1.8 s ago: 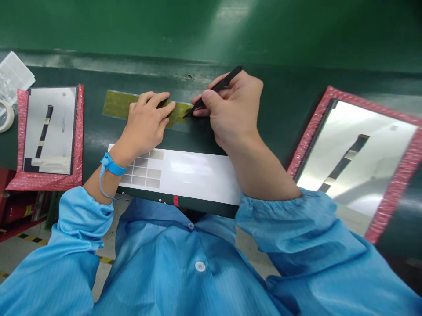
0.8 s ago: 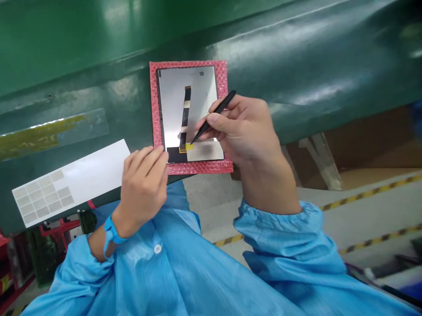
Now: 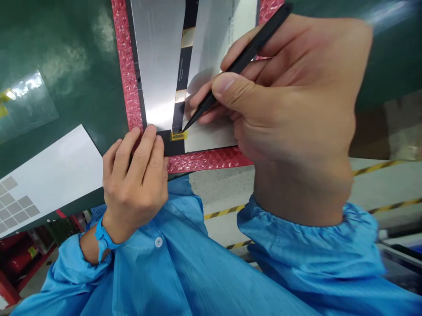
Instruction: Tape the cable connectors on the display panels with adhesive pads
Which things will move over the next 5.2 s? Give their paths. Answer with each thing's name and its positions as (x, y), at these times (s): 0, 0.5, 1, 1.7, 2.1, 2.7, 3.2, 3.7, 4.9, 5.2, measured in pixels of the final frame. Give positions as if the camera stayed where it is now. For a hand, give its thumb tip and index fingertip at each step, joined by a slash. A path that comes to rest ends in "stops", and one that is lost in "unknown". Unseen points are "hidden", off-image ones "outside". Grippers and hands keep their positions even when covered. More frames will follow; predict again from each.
black tweezers: (237, 67) (235, 71) (234, 75) (233, 75) (234, 71) (272, 59) (254, 77) hidden (54, 152) (242, 63)
gray adhesive pad: (25, 202) (25, 202) (25, 202) (25, 202) (25, 202) (25, 202) (25, 202) hidden (53, 196) (195, 124)
left hand: (160, 162)/(167, 139) (162, 164)/(174, 139) (162, 165)/(176, 139) (162, 163)/(172, 140) (162, 162)/(171, 139) (161, 161)/(184, 134) (169, 175)/(155, 147) (59, 213)/(34, 193) (53, 210)/(24, 192) (109, 194)/(106, 175)
right hand: (199, 82)/(219, 79) (201, 80)/(223, 84) (205, 80)/(228, 81) (204, 82)/(229, 82) (200, 79)/(224, 80) (235, 73)/(255, 60) (236, 81)/(258, 74) unknown

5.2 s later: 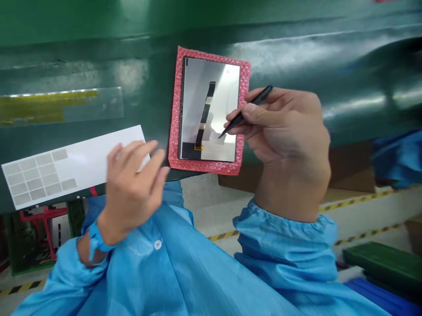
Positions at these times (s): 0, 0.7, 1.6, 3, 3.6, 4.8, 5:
black tweezers: (245, 111) (228, 119) (227, 119) (227, 119) (228, 119) (238, 120) (239, 119)
gray adhesive pad: (216, 137) (205, 145) (204, 146) (204, 146) (205, 146) (206, 144) (210, 145)
left hand: (158, 168)/(161, 153) (190, 159)/(191, 144) (191, 159)/(192, 144) (191, 158)/(195, 149) (189, 158)/(196, 143) (189, 157)/(193, 144) (188, 157)/(192, 145)
right hand: (230, 109)/(241, 102) (219, 121)/(227, 111) (214, 122)/(222, 113) (215, 124)/(225, 112) (216, 123)/(227, 112) (223, 118)/(240, 115) (222, 120)/(236, 113)

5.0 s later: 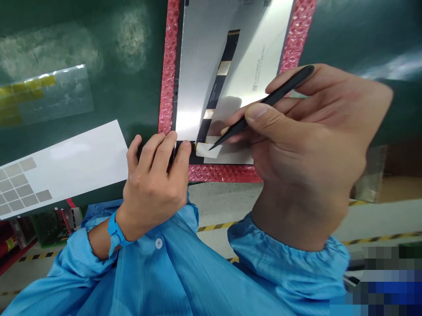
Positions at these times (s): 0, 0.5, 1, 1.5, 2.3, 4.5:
black tweezers: (262, 107) (247, 104) (245, 104) (246, 104) (275, 100) (234, 75)
gray adhesive pad: (208, 150) (203, 148) (203, 148) (202, 148) (212, 140) hidden
left hand: (180, 163)/(187, 145) (180, 164)/(187, 147) (180, 165)/(192, 147) (181, 165)/(191, 149) (208, 179)/(211, 140) outside
right hand: (232, 110)/(258, 96) (225, 111)/(244, 93) (225, 110)/(241, 95) (226, 111)/(246, 91) (256, 103)/(281, 91) (242, 51)/(250, 63)

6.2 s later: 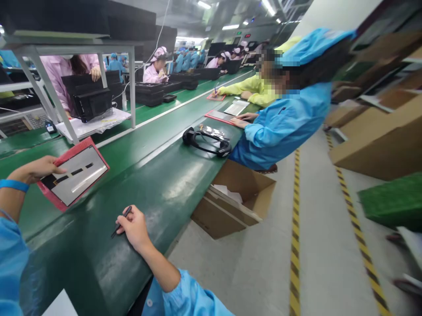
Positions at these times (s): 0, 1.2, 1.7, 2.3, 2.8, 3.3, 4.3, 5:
black tweezers: (121, 222) (118, 284) outside (30, 306) (33, 302) (80, 265) (135, 243) (134, 242)
display panel on pink bubble wrap: (75, 174) (113, 265) stops
small yellow tape piece: hidden hidden hidden outside outside (77, 293) (136, 272) (135, 273)
left hand: (74, 167)/(66, 164) outside outside outside outside outside (134, 305)/(133, 280) (132, 304)/(133, 284)
right hand: (115, 214)/(124, 213) (108, 285)/(121, 267) outside outside/(28, 306) (24, 313)/(27, 309) (67, 275)/(85, 263) (127, 248)/(132, 248) (125, 249)/(133, 247)

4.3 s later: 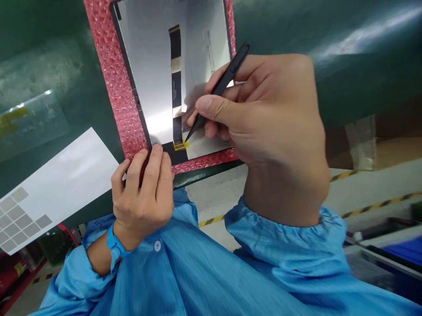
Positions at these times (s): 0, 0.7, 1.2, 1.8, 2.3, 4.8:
black tweezers: (217, 93) (223, 88) (225, 87) (257, 80) (257, 85) hidden
small yellow tape piece: (181, 145) (181, 145) (182, 145) (182, 145) (179, 144) (157, 160)
left hand: (166, 176)/(177, 154) (165, 175)/(175, 157) (170, 174)/(174, 154) (185, 175)/(178, 144) (191, 177)/(175, 142) unknown
right hand: (185, 102)/(207, 101) (182, 101)/(213, 100) (190, 105)/(211, 103) (214, 88)/(234, 86) (224, 81)/(235, 89) unknown

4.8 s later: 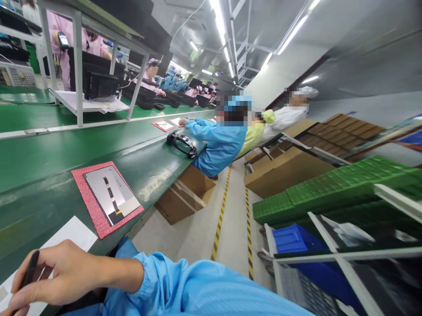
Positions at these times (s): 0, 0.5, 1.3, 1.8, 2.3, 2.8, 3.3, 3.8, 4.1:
black tweezers: hidden hidden (66, 239) (41, 262) (38, 258) (34, 260) (136, 195) stops
gray adhesive pad: (10, 305) (10, 305) (10, 305) (10, 305) (10, 305) (15, 310) (132, 213) stops

